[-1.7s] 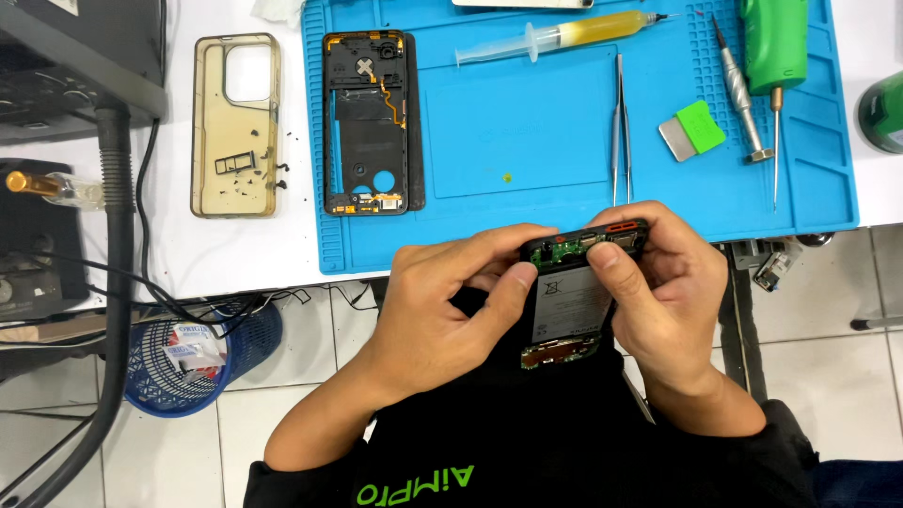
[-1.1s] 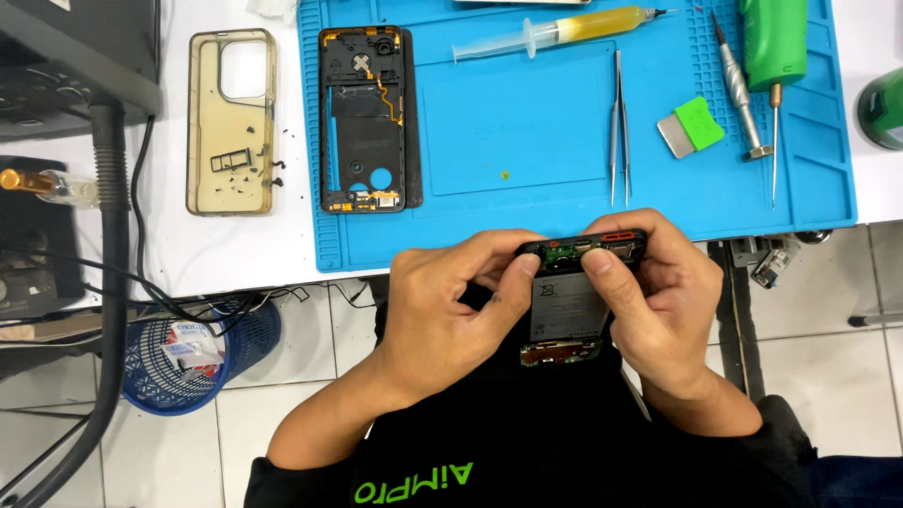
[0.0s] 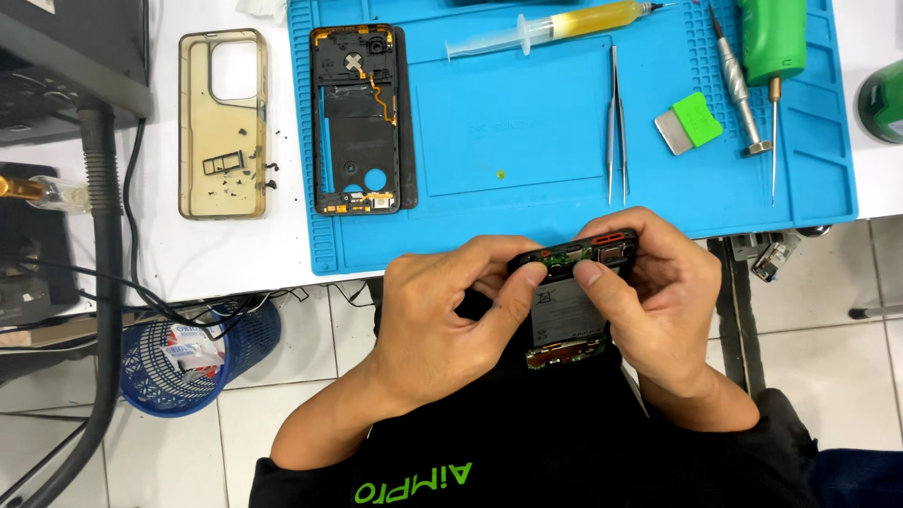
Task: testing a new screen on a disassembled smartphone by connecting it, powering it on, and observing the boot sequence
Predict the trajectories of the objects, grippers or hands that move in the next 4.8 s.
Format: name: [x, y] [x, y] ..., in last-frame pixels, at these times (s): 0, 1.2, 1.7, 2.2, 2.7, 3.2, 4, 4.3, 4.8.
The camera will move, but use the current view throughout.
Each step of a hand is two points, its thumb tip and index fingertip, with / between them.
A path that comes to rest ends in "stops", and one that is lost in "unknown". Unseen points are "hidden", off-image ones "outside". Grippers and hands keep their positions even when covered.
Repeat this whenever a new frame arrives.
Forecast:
disassembled black smartphone: [569, 299] [574, 281] [578, 278] [580, 276] [576, 282] [574, 283] [560, 269] [555, 281] [552, 277]
left hand: [540, 271]/[540, 257] [525, 260]/[525, 183] [525, 261]/[552, 267] [524, 279]/[547, 283] [517, 267]/[529, 252] [528, 259]/[534, 223] [516, 228]/[530, 211] [522, 235]/[535, 221] [520, 240]/[535, 224]
right hand: [581, 260]/[581, 246] [599, 224]/[604, 208] [598, 225]/[604, 209] [609, 226]/[615, 206] [600, 224]/[606, 205] [602, 228]/[604, 209] [560, 216]/[559, 201] [535, 211]/[541, 209] [554, 219]/[554, 226]

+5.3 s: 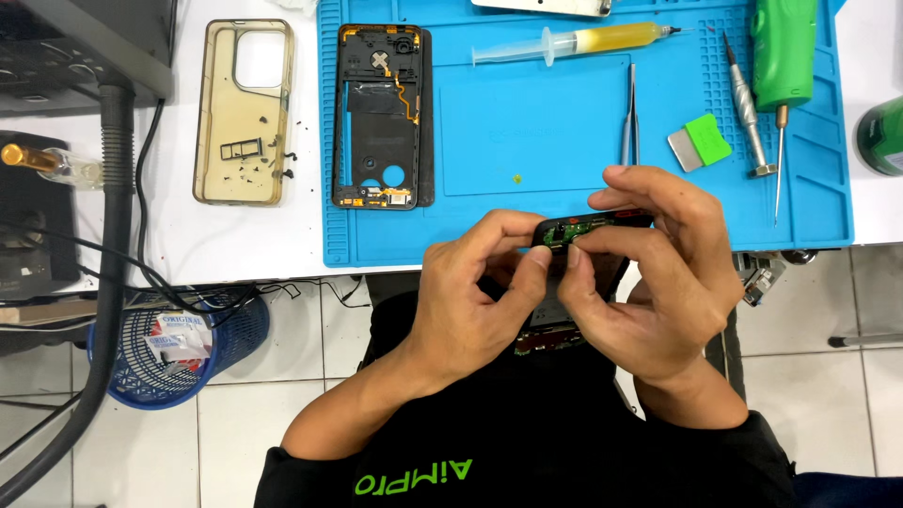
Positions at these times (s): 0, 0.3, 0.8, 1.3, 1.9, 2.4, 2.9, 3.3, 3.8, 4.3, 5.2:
disassembled black smartphone: [581, 278] [581, 279] [577, 283] [566, 292] [563, 290] [575, 281] [586, 271] [592, 267] [594, 270] [593, 271] [567, 278]
left hand: [544, 249]/[551, 240] [544, 256]/[556, 247] [545, 260]/[556, 245] [540, 270]/[562, 234] [542, 262]/[559, 243] [549, 265]/[561, 234] [540, 263]/[555, 235] [541, 268]/[556, 237] [545, 271]/[556, 241] [549, 270]/[556, 242] [538, 234]/[544, 216]
right hand: [581, 229]/[586, 240] [587, 238]/[580, 248] [595, 245]/[580, 268] [587, 249]/[589, 262] [576, 246]/[580, 266] [587, 253]/[632, 248] [562, 268]/[611, 200] [563, 263]/[613, 226] [567, 263]/[618, 230] [568, 265]/[615, 231] [595, 232]/[625, 212]

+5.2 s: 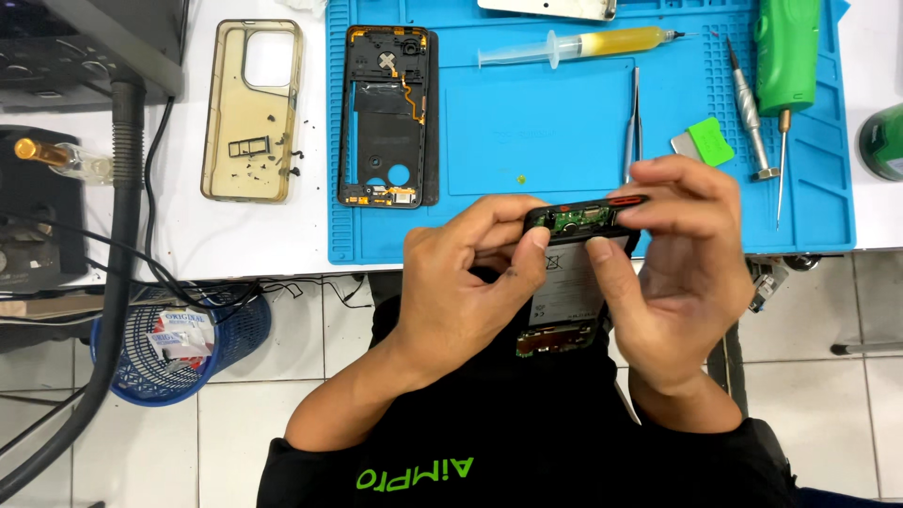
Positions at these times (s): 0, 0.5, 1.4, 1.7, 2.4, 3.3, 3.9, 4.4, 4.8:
disassembled black smartphone: [571, 277] [567, 273] [583, 248] [586, 260] [600, 275] [595, 277] [551, 272] [552, 271] [530, 187]
left hand: [543, 232]/[549, 215] [544, 239]/[549, 219] [548, 248]/[552, 226] [561, 264]/[565, 242] [568, 291]/[578, 261] [570, 286]/[572, 259] [487, 216]/[504, 200] [513, 205]/[508, 209] [469, 112]/[475, 127]
right hand: [599, 232]/[629, 213] [581, 228]/[575, 233] [572, 248]/[596, 209] [581, 264]/[606, 229] [585, 287]/[615, 254] [581, 285]/[603, 255] [560, 262]/[558, 217] [556, 261]/[555, 212] [591, 211]/[566, 194]

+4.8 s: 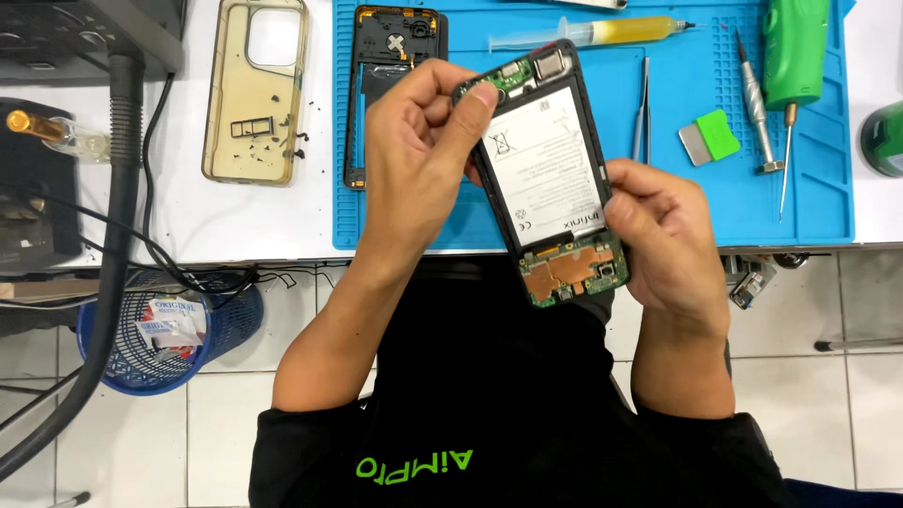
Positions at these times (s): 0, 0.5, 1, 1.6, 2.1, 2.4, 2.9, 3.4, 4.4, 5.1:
disassembled black smartphone: [543, 172] [594, 134] [630, 166] [607, 188] [567, 242] [561, 258] [570, 263] [563, 273] [559, 267] [542, 223]
left hand: [488, 92]/[492, 108] [476, 127]/[486, 103] [555, 240]/[533, 234] [552, 244]/[529, 245] [558, 236]/[548, 200] [567, 240]/[557, 210] [578, 269]/[552, 227] [572, 285]/[552, 261] [564, 276]/[544, 256] [545, 186]/[540, 166]
right hand: [604, 198]/[577, 182] [678, 158]/[674, 137] [631, 207]/[638, 184] [642, 205]/[639, 180] [610, 246]/[596, 218] [606, 258]/[585, 229] [601, 277]/[588, 240] [597, 291]/[587, 261] [593, 278]/[585, 263] [574, 186]/[558, 190]

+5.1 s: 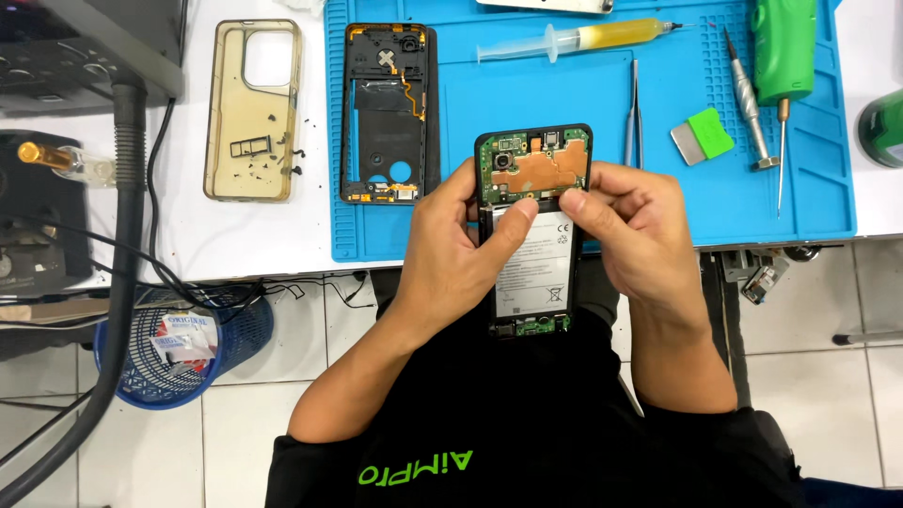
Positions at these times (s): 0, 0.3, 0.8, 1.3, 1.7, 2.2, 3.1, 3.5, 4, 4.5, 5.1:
disassembled black smartphone: [533, 230] [550, 226] [529, 172] [531, 157] [520, 157] [491, 152] [509, 113] [483, 135] [409, 149] [405, 119] [369, 169]
left hand: [532, 195]/[528, 174] [535, 233]/[531, 196] [512, 190]/[505, 154] [513, 199]/[505, 167] [495, 203]/[495, 184] [493, 229]/[486, 156] [297, 248]/[306, 220] [431, 222]/[460, 209] [387, 240]/[394, 240] [261, 277]/[254, 284] [61, 309]/[56, 298]
right hand: [563, 192]/[548, 196] [575, 169]/[566, 179] [561, 198]/[578, 110] [493, 249]/[557, 125] [475, 245]/[538, 127] [471, 232]/[505, 123] [557, 96]/[476, 53] [526, 102]/[435, 85] [466, 220]/[466, 216] [439, 192]/[482, 191] [388, 249]/[386, 230]

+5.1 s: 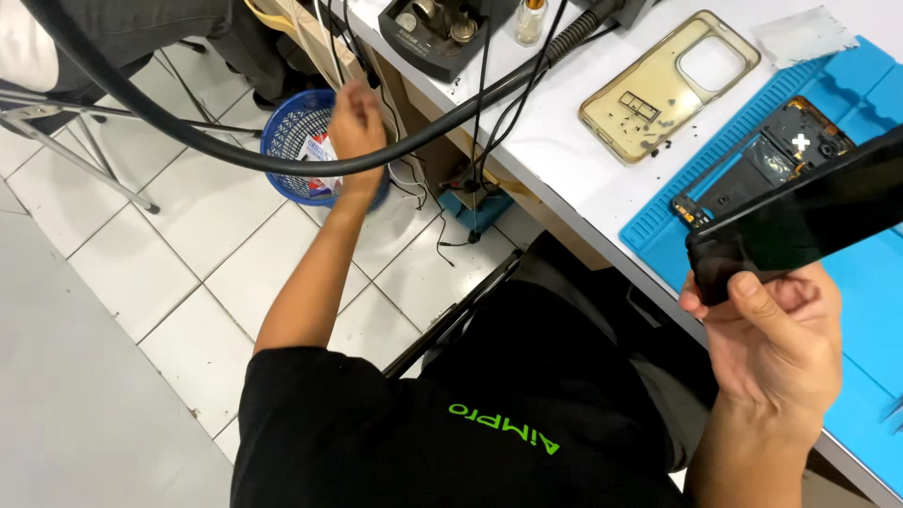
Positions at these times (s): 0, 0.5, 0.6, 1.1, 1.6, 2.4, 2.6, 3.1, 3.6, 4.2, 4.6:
disassembled black smartphone: [804, 219] [794, 230] [774, 222] [734, 278] outside outside outside outside outside outside outside
black USB charging cable: [473, 198] [473, 198] [464, 264] [619, 254] [833, 279] [652, 349] [757, 374] [813, 408] [731, 381] [697, 364] [746, 302]
left hand: [368, 92]/[364, 82] [441, 236]/[439, 241] [472, 280]/[480, 289] [652, 293]/[695, 291] [598, 352]/[619, 317] [455, 242]/[421, 262] [563, 292]/[571, 281] [839, 345]/[753, 326] [802, 324]/[739, 313] [797, 335]/[727, 312] [743, 246]/[706, 262]
right hand: [737, 280]/[743, 265] [701, 303]/[713, 271] [677, 307]/[683, 281] [659, 374]/[670, 338] [868, 298]/[855, 278] [823, 280]/[837, 298] [819, 301]/[818, 296] [894, 336]/[886, 358] [883, 335]/[882, 332] [864, 333]/[878, 328] [847, 314]/[879, 309]

